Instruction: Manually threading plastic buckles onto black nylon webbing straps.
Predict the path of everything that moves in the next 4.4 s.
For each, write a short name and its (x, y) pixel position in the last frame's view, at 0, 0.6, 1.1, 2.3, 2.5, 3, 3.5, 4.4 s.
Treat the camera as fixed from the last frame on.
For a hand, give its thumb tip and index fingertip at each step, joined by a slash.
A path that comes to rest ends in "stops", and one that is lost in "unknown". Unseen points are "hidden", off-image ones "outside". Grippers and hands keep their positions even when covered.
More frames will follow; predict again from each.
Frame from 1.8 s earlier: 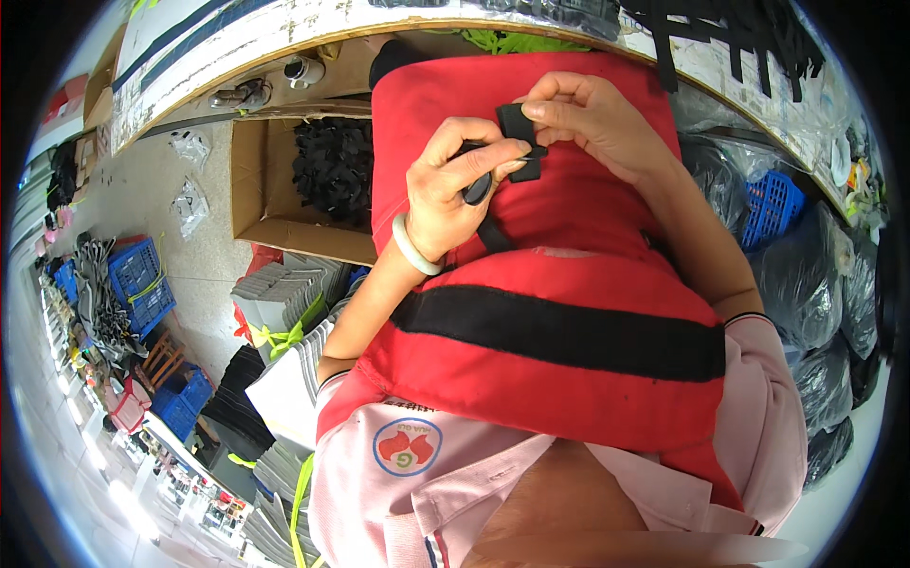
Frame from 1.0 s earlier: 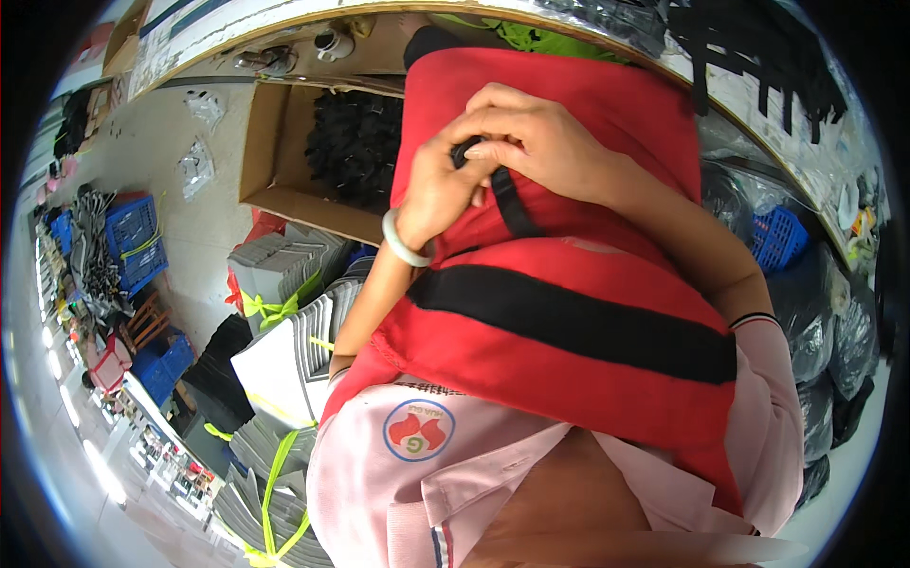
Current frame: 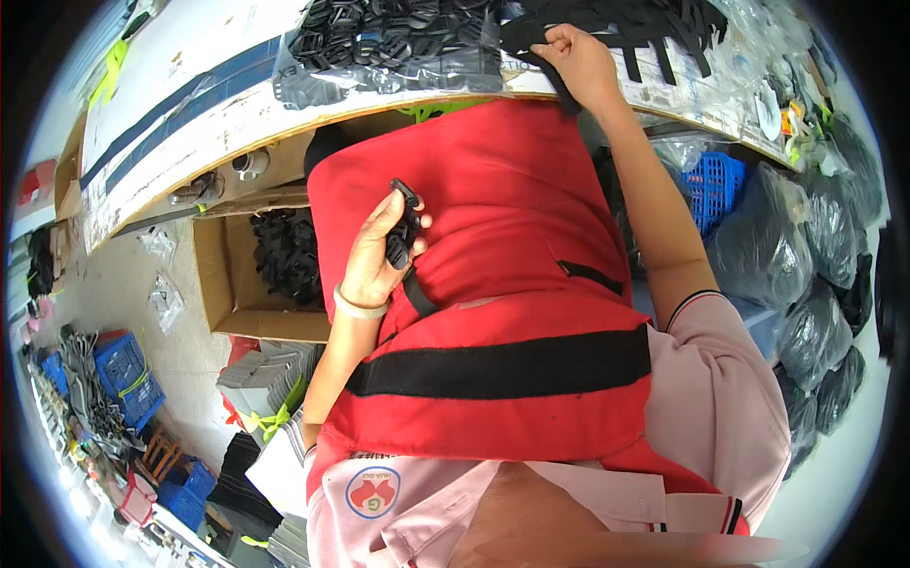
black webbing strap: (556, 80) (497, 175) (475, 206) (425, 204) (426, 217) (417, 222) (426, 235) (337, 249)
handful of black plastic buckles: (400, 239) (399, 221) (395, 219) (389, 229) (388, 235) (371, 239) (380, 262) (299, 296)
black plastic buckle: (405, 195) (424, 169) (415, 168) (406, 177) (413, 189) (413, 205) (426, 231) (344, 271)
left hand: (390, 195)/(408, 197) (417, 176)/(421, 173) (417, 184)/(413, 176) (404, 186)/(402, 175) (406, 196)/(406, 182) (406, 215)/(406, 203) (421, 241)/(420, 228) (316, 268)/(316, 260)
right hand: (539, 47)/(549, 41) (456, 137)/(460, 147) (438, 180)/(443, 195) (429, 201)/(449, 213) (422, 199)/(441, 210) (429, 200)/(432, 212) (425, 203)/(430, 208) (383, 228)/(382, 219)

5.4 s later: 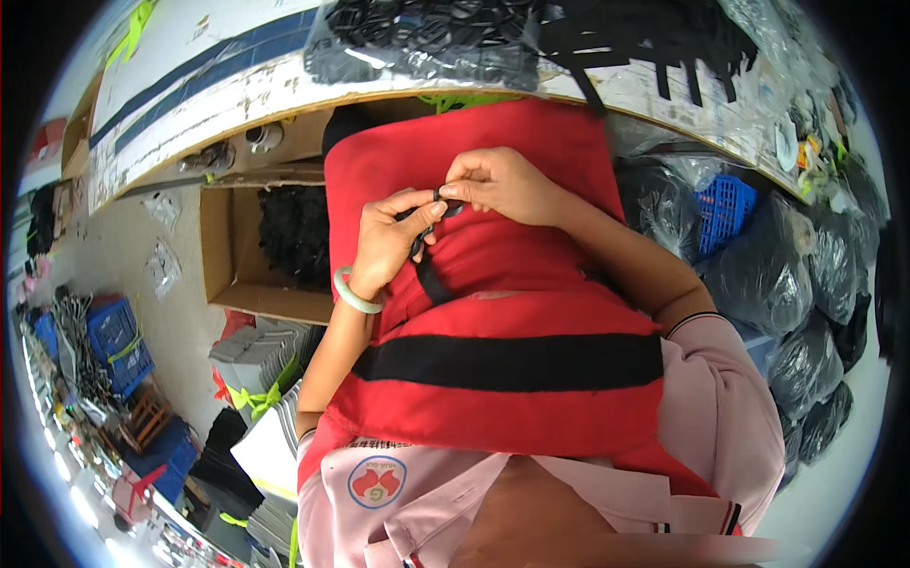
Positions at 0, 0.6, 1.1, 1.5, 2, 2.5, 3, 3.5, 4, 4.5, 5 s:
black webbing strap: (584, 82) (591, 72) (495, 204) (481, 197) (438, 168) (437, 203) (442, 199) (444, 203) hidden hidden hidden
handful of black plastic buckles: (417, 234) (415, 218) (394, 196) (404, 202) (416, 210) (408, 223) (353, 244) (305, 264) (264, 283) (371, 254) (420, 236)
black plastic buckle: (449, 203) (446, 175) (432, 164) (445, 171) (425, 167) (440, 185) (449, 217) (454, 224) hidden hidden hidden
black plastic buckle: hidden hidden hidden hidden hidden hidden hidden hidden hidden (422, 197) (443, 212)
left hand: (435, 205)/(440, 200) (436, 178)/(443, 180) (429, 179)/(424, 170) (440, 190)/(431, 176) (419, 169)/(427, 165) (427, 192)/(428, 179) (438, 223)/(442, 210) (444, 230)/(450, 218) (289, 268)/(269, 241) (367, 212)/(387, 195) (430, 190)/(450, 209)
right hand: (449, 191)/(450, 195) (571, 31)/(580, 36) (462, 175)/(468, 195) (458, 158)/(450, 166) (460, 172)/(468, 176) (453, 172)/(454, 186) (455, 176)/(455, 181) (455, 176)/(456, 174) (397, 207)/(393, 201) (426, 184)/(428, 197) (475, 187)/(466, 181)

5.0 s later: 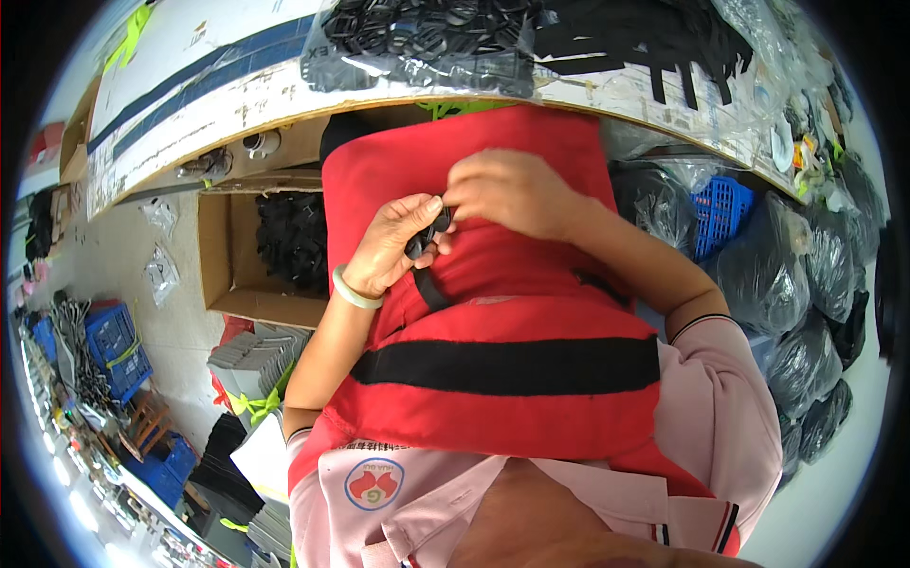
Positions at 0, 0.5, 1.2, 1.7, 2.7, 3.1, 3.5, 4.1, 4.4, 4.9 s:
black webbing strap: (583, 65) (569, 60) (491, 205) (495, 190) (473, 211) (448, 194) (449, 194) (427, 187) (431, 192) (438, 200)
handful of black plastic buckles: (419, 241) (420, 221) (419, 189) (395, 195) (427, 221) (432, 213) (414, 205) (398, 203) stops
black plastic buckle: (442, 217) (437, 183) (446, 158) (450, 176) (440, 178) (442, 173) (438, 173) (429, 174) stops
left hand: (429, 196)/(448, 215) (435, 189)/(442, 179) (448, 177)/(443, 151) (427, 179)/(406, 146) (425, 180)/(440, 174) (433, 176)/(443, 174) (436, 181)/(436, 174) (430, 189)/(425, 172) stops
right hand: (473, 193)/(465, 186) (559, 74)/(557, 63) (466, 164)/(461, 180) (467, 155)/(451, 168) (452, 181)/(452, 170) (459, 177)/(454, 174) (457, 177)/(465, 183) (447, 188)/(447, 161) (445, 188)/(444, 161) (451, 188)/(448, 169)

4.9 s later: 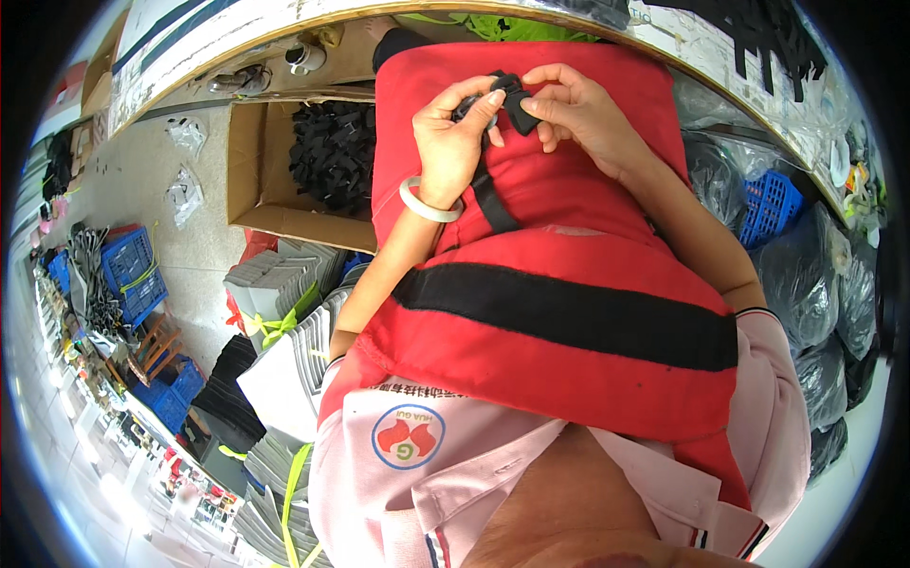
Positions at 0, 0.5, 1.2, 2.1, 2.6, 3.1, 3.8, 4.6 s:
handful of black plastic buckles: (468, 109) (471, 113) (471, 141) (316, 191) (426, 129) (463, 125) (471, 130) (501, 125)
black plastic buckle: (506, 88) (511, 98) (525, 133) hidden hidden hidden hidden hidden
black plastic buckle: hidden hidden hidden hidden hidden (459, 100) (477, 100) (532, 82)
left hand: (502, 98)/(500, 82) (510, 112)/(506, 93) (512, 139)/(517, 125) (293, 178)/(293, 155) (436, 104)/(442, 90) (470, 98)/(472, 90) (471, 101)/(485, 103) (524, 87)/(538, 93)
right hand: (529, 103)/(524, 87) (527, 103)/(520, 80) (533, 99)/(524, 102) (467, 370)/(441, 374) (607, 111)/(580, 83) (661, 9)/outside (742, 15)/(751, 7) (611, 17)/(597, 20)

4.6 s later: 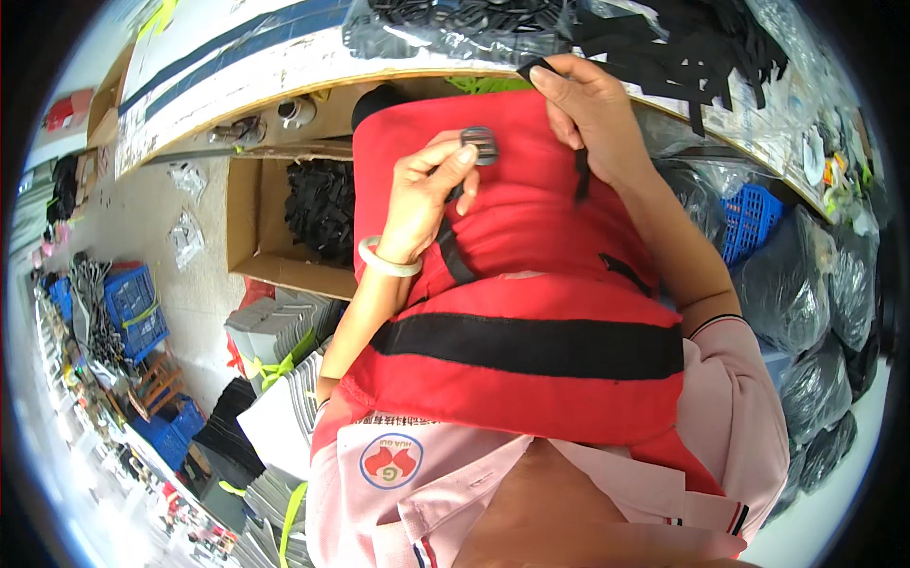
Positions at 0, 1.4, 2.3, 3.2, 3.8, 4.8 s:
black webbing strap: (572, 125) (496, 176) (479, 154) (467, 147) (454, 165) (455, 171)
handful of black plastic buckles: (454, 187) (435, 171) (447, 186) (423, 174) (413, 199) (419, 223)
black plastic buckle: (479, 145) (453, 129) (461, 135) (463, 140) (456, 185) (464, 204)
left hand: (471, 151)/(486, 155) (458, 154)/(452, 137) (455, 146)/(470, 144) (461, 160)/(458, 141) (452, 192)/(451, 177) (455, 211)/(457, 199)
right hand: (542, 73)/(531, 78) (477, 124)/(468, 140) (475, 145)/(468, 129) (482, 139)/(480, 150) (478, 160)/(475, 166) (473, 165)/(477, 175)

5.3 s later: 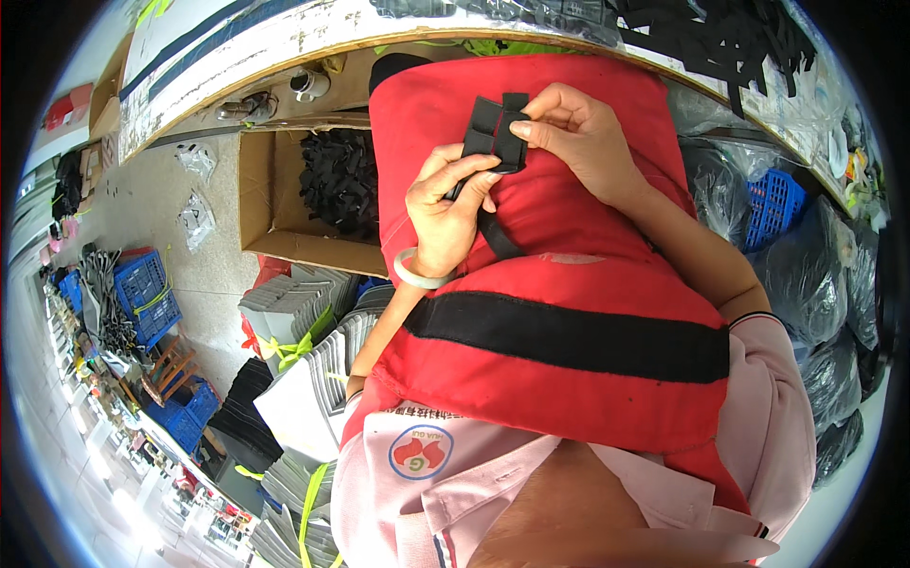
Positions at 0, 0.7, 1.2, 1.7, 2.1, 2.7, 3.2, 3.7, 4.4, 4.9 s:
black webbing strap: (496, 131) (480, 91) (468, 115) (495, 123) (487, 136) (526, 131) (512, 121) (510, 117) (504, 151) (504, 165)
handful of black plastic buckles: (456, 187) (466, 187) (469, 186) (468, 159) (474, 164) (460, 144) (459, 148) (462, 147) (454, 160) hidden
black plastic buckle: (503, 165) (477, 114) (472, 129) (477, 118) (481, 108) (488, 95) (487, 90) (482, 90) (506, 132) (508, 145)
left hand: (494, 176)/(495, 161) (479, 157)/(478, 136) (475, 149)/(439, 105) (480, 165)/(486, 129) (498, 146)/(486, 109) (488, 120)/(491, 113) (461, 98)/(481, 97) (476, 101)/(476, 91) (490, 140)/(494, 129) (491, 154)/(495, 146)
right hand: (521, 129)/(523, 126) (493, 78)/(497, 37) (470, 115)/(476, 128) (509, 132)/(501, 132) (500, 140)/(493, 140) (522, 91)/(517, 109) (514, 91)/(499, 91) (517, 101)/(514, 111) (512, 116)/(509, 122) (511, 135)/(510, 134)

